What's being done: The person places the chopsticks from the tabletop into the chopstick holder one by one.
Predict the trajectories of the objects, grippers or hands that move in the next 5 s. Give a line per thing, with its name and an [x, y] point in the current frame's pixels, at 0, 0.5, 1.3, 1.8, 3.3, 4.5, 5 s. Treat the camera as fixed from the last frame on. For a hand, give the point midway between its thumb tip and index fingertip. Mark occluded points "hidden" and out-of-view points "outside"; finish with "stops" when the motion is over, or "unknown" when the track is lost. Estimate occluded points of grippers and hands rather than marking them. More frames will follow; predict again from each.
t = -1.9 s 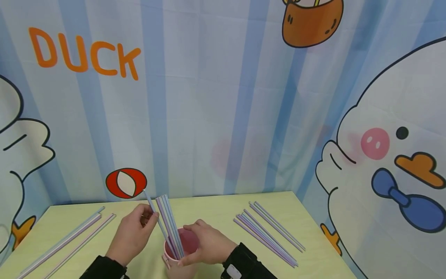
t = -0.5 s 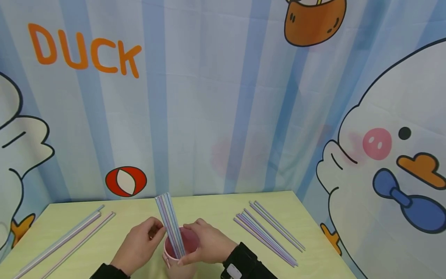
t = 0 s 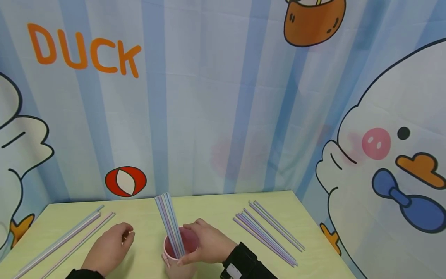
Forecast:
pale green chopstick: [79, 246] [79, 246] [79, 246] hidden [120, 253] [127, 221] [130, 203]
left hand: [139, 228] [108, 236] [102, 238] unknown

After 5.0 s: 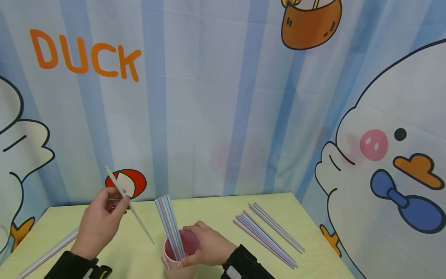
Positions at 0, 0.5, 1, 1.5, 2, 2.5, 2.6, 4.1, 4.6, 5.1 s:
pale green chopstick: [130, 205] [143, 208] [154, 218] [162, 227] [165, 231] stops
left hand: [133, 190] [145, 192] [157, 202] [164, 212] [168, 219] [170, 223] [168, 223] unknown

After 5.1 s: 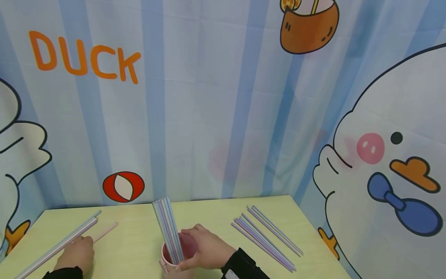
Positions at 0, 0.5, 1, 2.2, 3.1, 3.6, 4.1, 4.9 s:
pink chopstick: [83, 250] [96, 259] [113, 262] [127, 217] [150, 218] [158, 227] [161, 233] [164, 234]
left hand: [101, 239] [119, 249] [128, 254] [132, 197] [152, 199] [160, 211] [163, 219] [166, 226]

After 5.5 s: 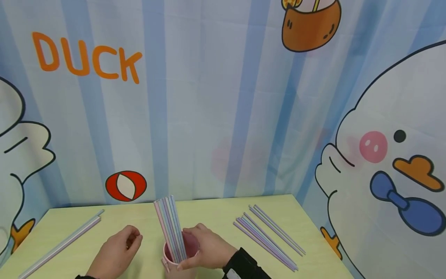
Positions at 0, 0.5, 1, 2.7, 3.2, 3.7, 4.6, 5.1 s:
purple chopstick: [61, 249] [61, 249] [61, 249] [89, 255] [106, 259] [120, 248] [132, 216] [140, 208]
left hand: [147, 230] [107, 239] [94, 241] [107, 249] [118, 249] [128, 234] [136, 197] [142, 191]

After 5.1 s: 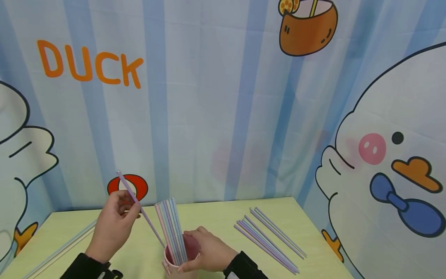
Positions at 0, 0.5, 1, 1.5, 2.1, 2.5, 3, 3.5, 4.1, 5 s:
purple chopstick: [141, 210] [152, 219] [161, 230] [164, 236] stops
left hand: [143, 193] [154, 201] [164, 214] [167, 222] [170, 230] [160, 235] [115, 238] [90, 243] [89, 248] [88, 249]

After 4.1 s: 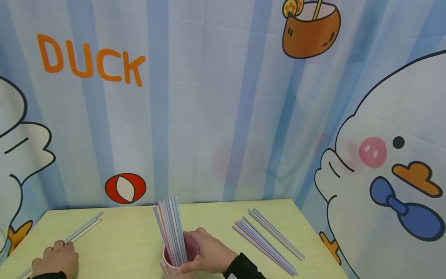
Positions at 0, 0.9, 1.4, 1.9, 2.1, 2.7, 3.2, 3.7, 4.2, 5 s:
pale cream-pink chopstick: [61, 250] [66, 251] [75, 255] [85, 260] [92, 260] [119, 245] [123, 228] [131, 211] [146, 217] [161, 233]

